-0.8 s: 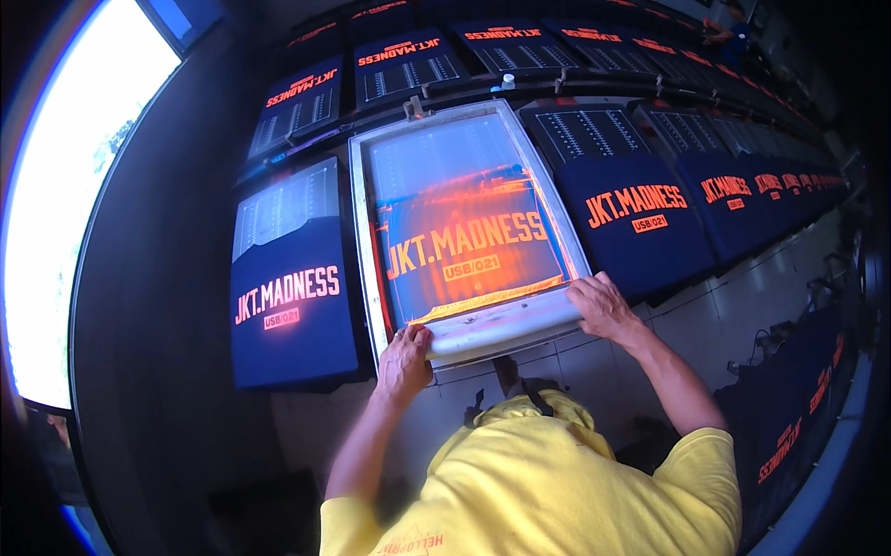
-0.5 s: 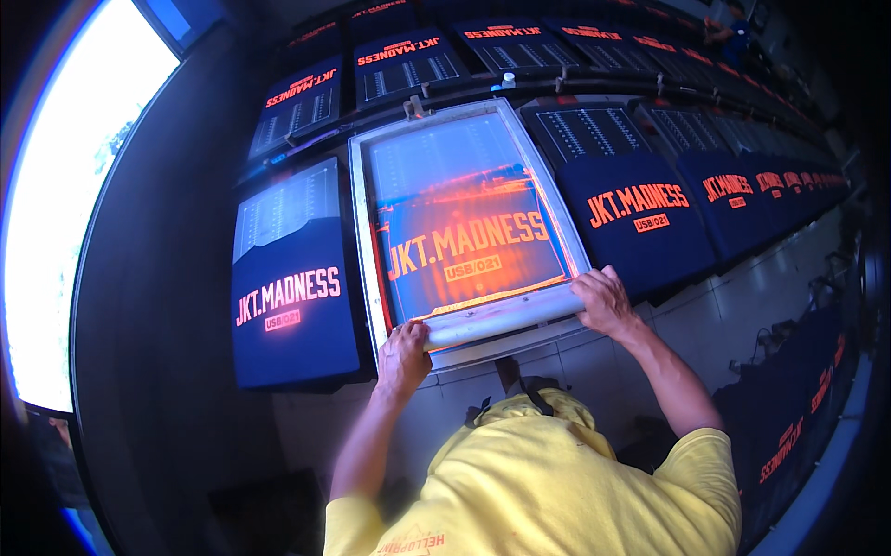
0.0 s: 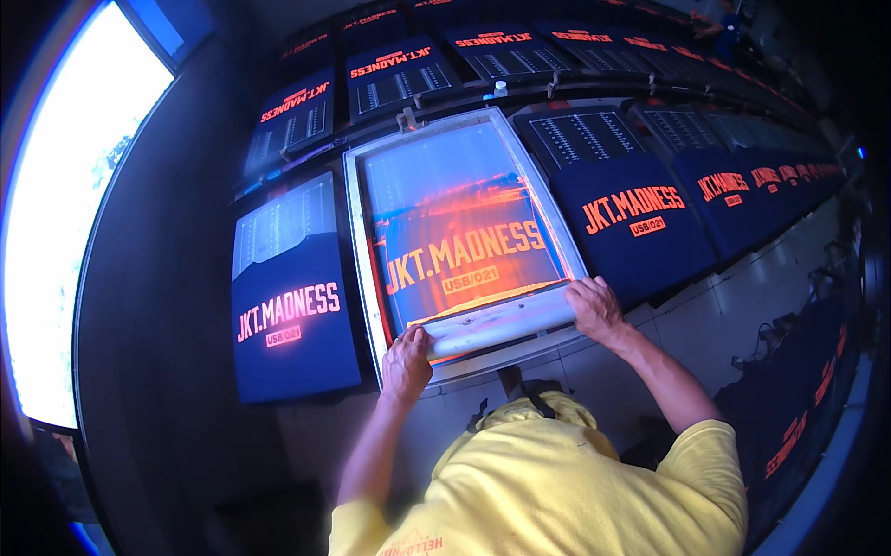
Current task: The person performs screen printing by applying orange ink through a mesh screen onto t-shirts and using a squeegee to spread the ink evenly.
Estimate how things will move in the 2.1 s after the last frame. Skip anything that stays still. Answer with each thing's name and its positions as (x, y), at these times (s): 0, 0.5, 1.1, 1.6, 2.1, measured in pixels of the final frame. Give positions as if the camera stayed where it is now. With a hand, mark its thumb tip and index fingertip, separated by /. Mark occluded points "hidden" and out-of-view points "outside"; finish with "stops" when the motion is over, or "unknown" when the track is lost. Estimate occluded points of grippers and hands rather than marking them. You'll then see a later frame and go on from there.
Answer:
long silver squeegee: (497, 324) (501, 336) (465, 226) (459, 245) (480, 334)
left hand: (418, 350)/(424, 337) (419, 368)/(425, 342) (393, 260)/(398, 248) (379, 281)/(385, 268) (403, 365)/(408, 350)
right hand: (578, 303)/(574, 299) (579, 308)/(575, 306) (534, 204)/(530, 200) (536, 217)/(532, 214) (563, 306)/(557, 300)

